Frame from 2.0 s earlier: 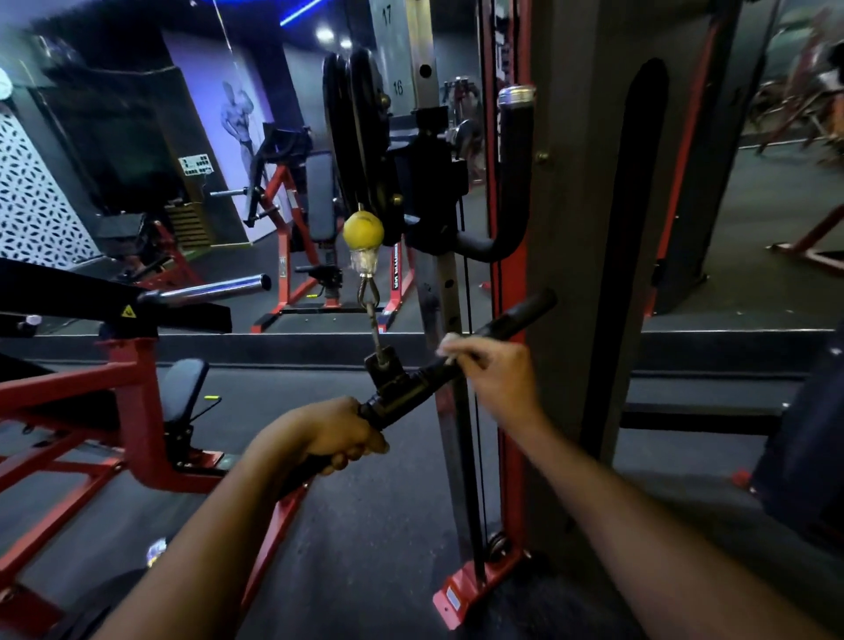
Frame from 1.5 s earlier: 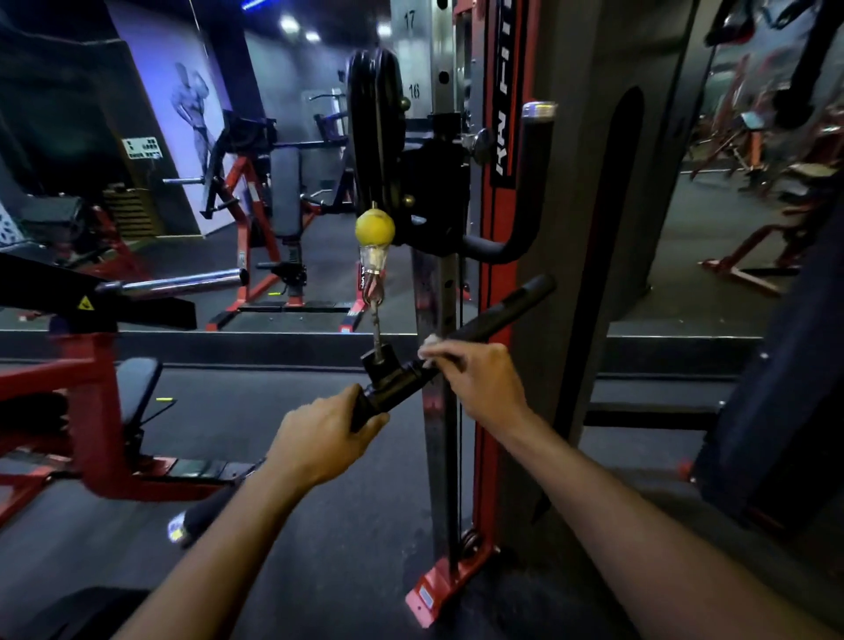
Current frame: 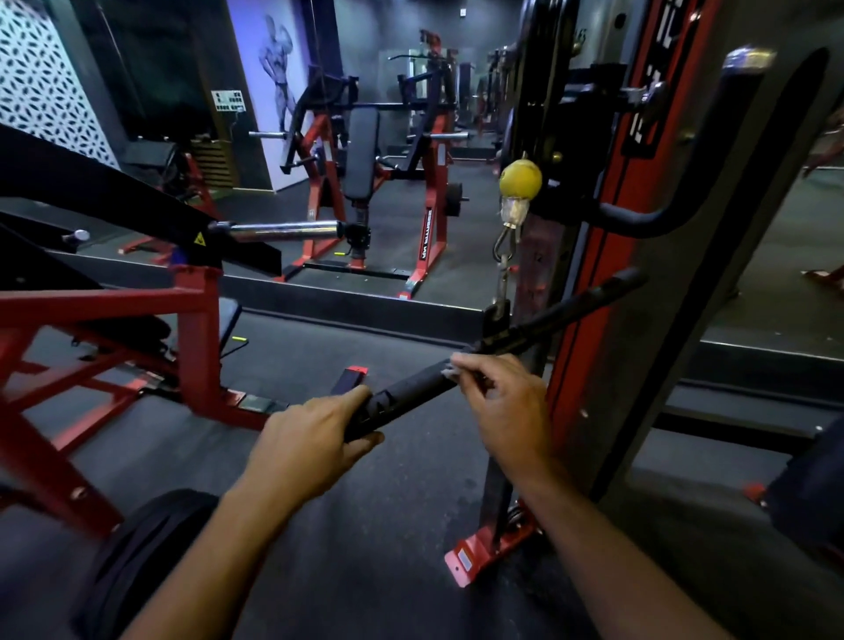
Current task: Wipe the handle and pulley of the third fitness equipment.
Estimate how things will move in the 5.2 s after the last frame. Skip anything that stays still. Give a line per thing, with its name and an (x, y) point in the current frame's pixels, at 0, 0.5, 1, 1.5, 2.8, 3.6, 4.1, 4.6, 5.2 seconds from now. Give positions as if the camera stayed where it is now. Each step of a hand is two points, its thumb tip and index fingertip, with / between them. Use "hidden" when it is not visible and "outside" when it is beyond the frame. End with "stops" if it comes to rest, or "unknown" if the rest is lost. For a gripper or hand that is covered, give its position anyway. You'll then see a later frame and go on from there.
black straight bar cable handle: (498, 346) (492, 347) (488, 369) (521, 369) (499, 346) (510, 358) (521, 371) (523, 371) (532, 368)
small white wipe: (451, 372) (432, 389) (450, 385) hidden hidden hidden (453, 452) (466, 437) (502, 396)
left hand: (385, 431)/(364, 405) (382, 462)/(368, 440) (380, 475)/(376, 455) (413, 496)/(415, 477) (405, 493)/(402, 467) (418, 504)/(411, 475) (437, 541)/(436, 515) (444, 511)/(417, 497) (418, 491)/(434, 512)
right hand: (463, 374)/(459, 353) (439, 402)/(427, 387) (464, 385)/(448, 372) (465, 435)/(447, 425) (464, 390)/(450, 380) (446, 417)/(430, 406) (462, 457)/(446, 445) (472, 446)/(461, 434) (510, 404)/(498, 389)

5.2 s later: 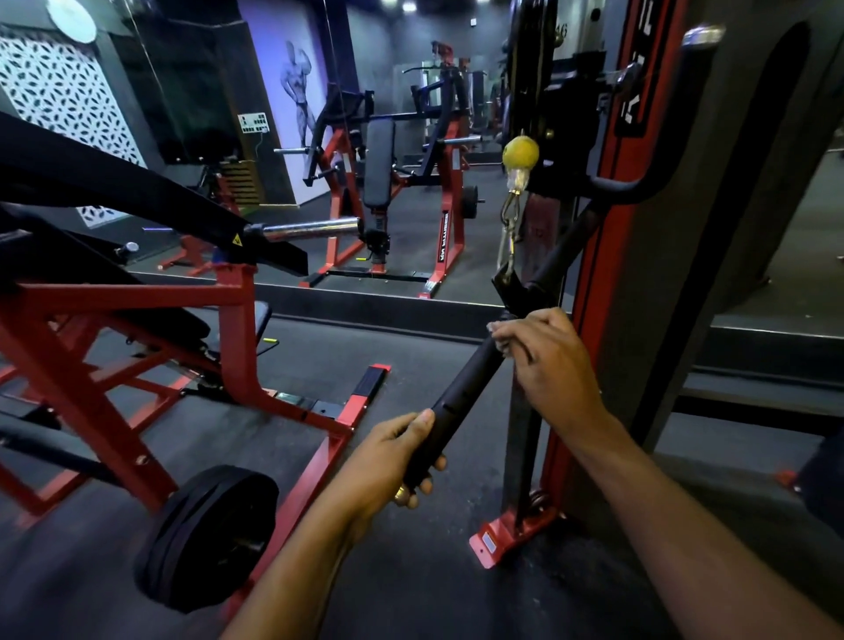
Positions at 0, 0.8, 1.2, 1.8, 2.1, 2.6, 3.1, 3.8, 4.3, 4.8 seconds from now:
black straight bar cable handle: (522, 306) (515, 305) (528, 296) (518, 298) (516, 298) (516, 305) (521, 308) (520, 304) (513, 300) (503, 288)
small white wipe: (500, 337) (421, 429) (500, 328) (465, 354) (460, 362) (452, 375) (430, 409) (404, 428) (434, 383) (472, 321)
left hand: (430, 409)/(444, 430) (418, 406)/(425, 443) (427, 409)/(456, 454) (428, 448)/(417, 404) (430, 451)/(417, 404) (432, 461)/(422, 417) (427, 440)/(422, 458) (425, 448)/(422, 458) (423, 447)/(419, 423) (416, 443)/(401, 405)
right hand: (507, 343)/(497, 330) (425, 450)/(413, 443) (508, 332)/(493, 324) (478, 365)/(458, 360) (474, 342)/(461, 338) (464, 385)/(448, 381) (437, 420)/(427, 413) (420, 450)/(406, 444) (441, 387)/(430, 387) (482, 327)/(469, 324)

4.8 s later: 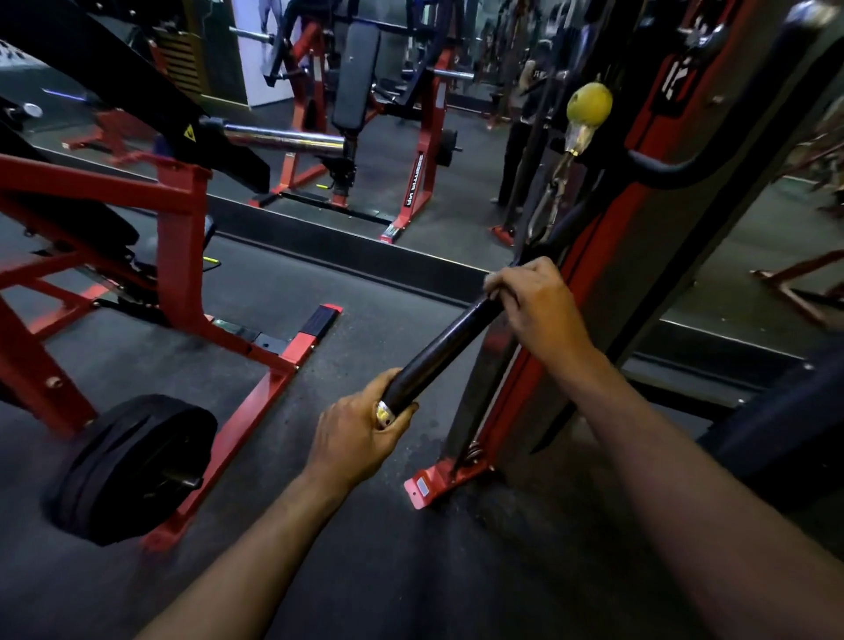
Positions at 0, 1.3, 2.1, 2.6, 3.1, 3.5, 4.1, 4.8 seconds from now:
black straight bar cable handle: (537, 256) (509, 261) (512, 262) (511, 272) (516, 258) (516, 265) (517, 258) (518, 267)
small white wipe: (492, 286) (443, 301) (367, 365) (468, 298) hidden hidden hidden hidden
left hand: (415, 408)/(401, 366) (396, 392)/(387, 355) (389, 397)/(387, 372) (409, 401)/(391, 384) (413, 371)/(406, 340) (413, 371)/(406, 345) (404, 363)/(402, 329) (410, 383)/(422, 357)
right hand: (501, 295)/(489, 289) (457, 313)/(442, 309) (378, 381)/(366, 379) (472, 304)/(467, 296) (477, 291)/(467, 283) (450, 324)/(458, 280) (412, 291)/(462, 302) (421, 322)/(424, 327)

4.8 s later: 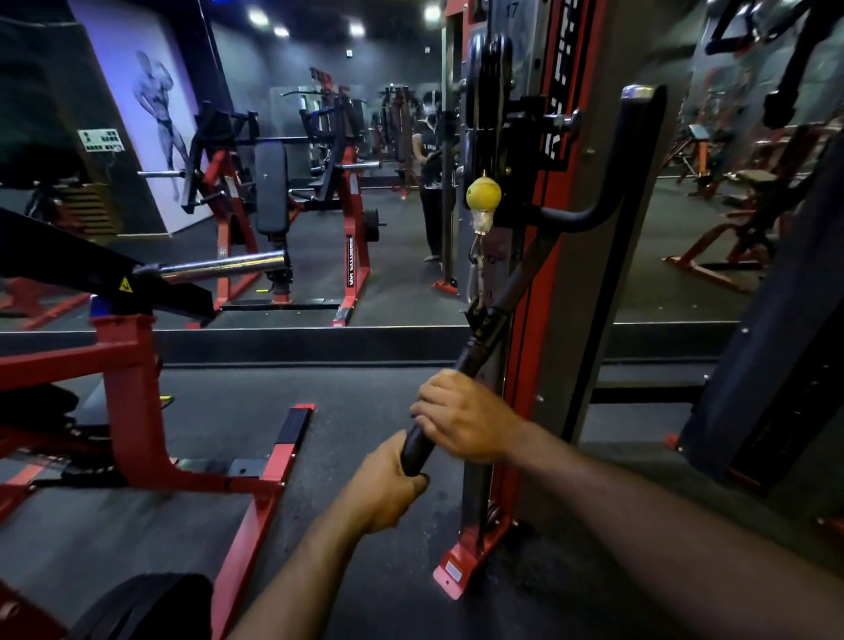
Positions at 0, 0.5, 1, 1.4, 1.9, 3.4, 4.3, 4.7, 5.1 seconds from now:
small white wipe: hidden hidden hidden hidden hidden hidden (457, 360) (410, 420) (419, 405)
left hand: (422, 476)/(425, 445) (423, 472)/(414, 439) (422, 477)/(422, 445) (419, 471)/(416, 436) (418, 470)/(412, 438) (405, 478)/(417, 475) (424, 479)/(425, 448) stops
right hand: (417, 412)/(419, 415) (420, 388)/(457, 387) (410, 399)/(445, 407) (429, 426)/(403, 410) (464, 389)/(431, 373) (404, 461)/(390, 445) (472, 365)/(456, 349) (431, 432)/(410, 418) (439, 420)/(419, 404)

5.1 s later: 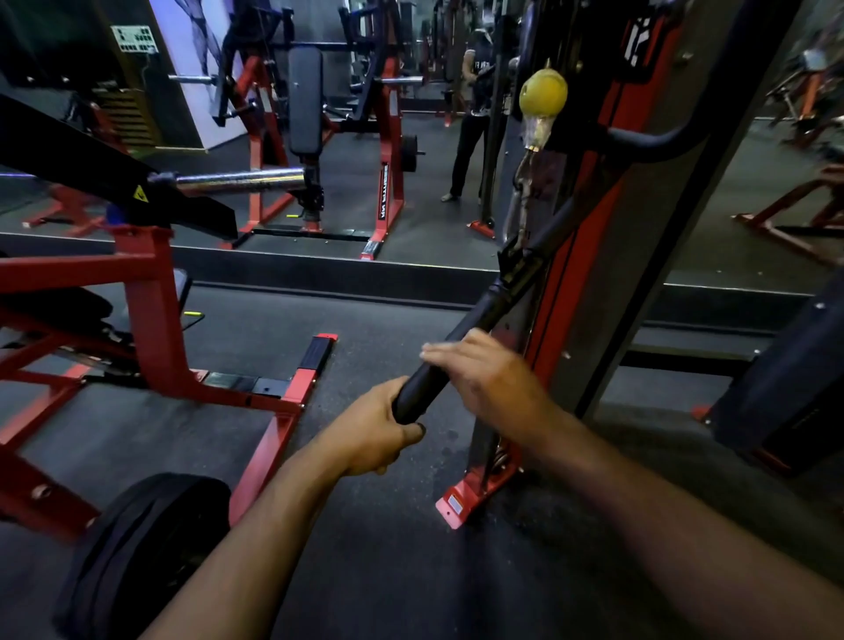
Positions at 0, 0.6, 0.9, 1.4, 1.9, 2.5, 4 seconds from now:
black straight bar cable handle: (518, 274) (515, 269) (513, 269) (511, 269) (509, 266) (496, 269) (502, 265)
small white wipe: (429, 352) (444, 332) (452, 321) (465, 304) (483, 298) (352, 412) hidden
left hand: (423, 426)/(428, 397) (411, 412)/(406, 387) (431, 404)/(410, 390) (419, 410)/(395, 368) (380, 423)/(381, 410) (379, 438)/(351, 402) (371, 432)/(359, 405)
right hand: (450, 372)/(429, 352) (482, 318)/(462, 296) (466, 344)/(443, 326) (478, 308)/(461, 294) (479, 296)/(478, 281) (366, 438)/(344, 425) (372, 419)/(354, 408)

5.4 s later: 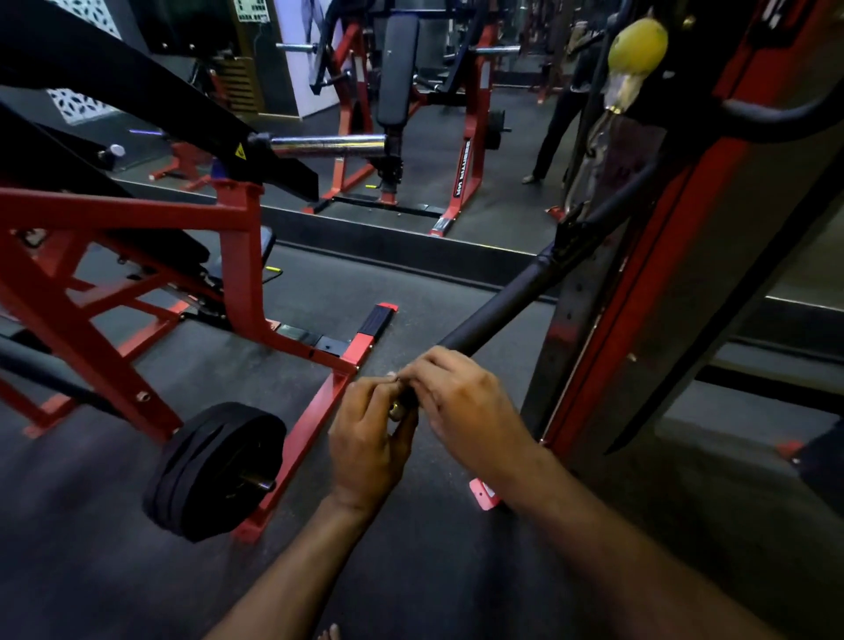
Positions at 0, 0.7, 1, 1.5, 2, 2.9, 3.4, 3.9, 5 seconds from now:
black straight bar cable handle: (572, 248) (571, 247) (570, 250) (576, 248) (586, 244) (589, 248) (587, 253) (598, 258) (573, 260)
small white wipe: hidden hidden hidden hidden (521, 290) (542, 289) (551, 286) (561, 282) (548, 312)
left hand: (413, 402)/(403, 384) (419, 393)/(414, 379) (424, 405)/(409, 375) (434, 412)/(413, 381) (422, 411)/(414, 382) (428, 398)/(429, 381) (407, 371)/(412, 401) (407, 372)/(425, 410) (458, 374)/(460, 340)
right hand: (412, 389)/(399, 379) (430, 360)/(421, 345) (445, 362)/(429, 347) (458, 350)/(450, 336) (526, 284)/(519, 279) (544, 280)/(540, 274) (415, 388)/(408, 383) (571, 281)/(565, 272) (552, 304)/(556, 298)

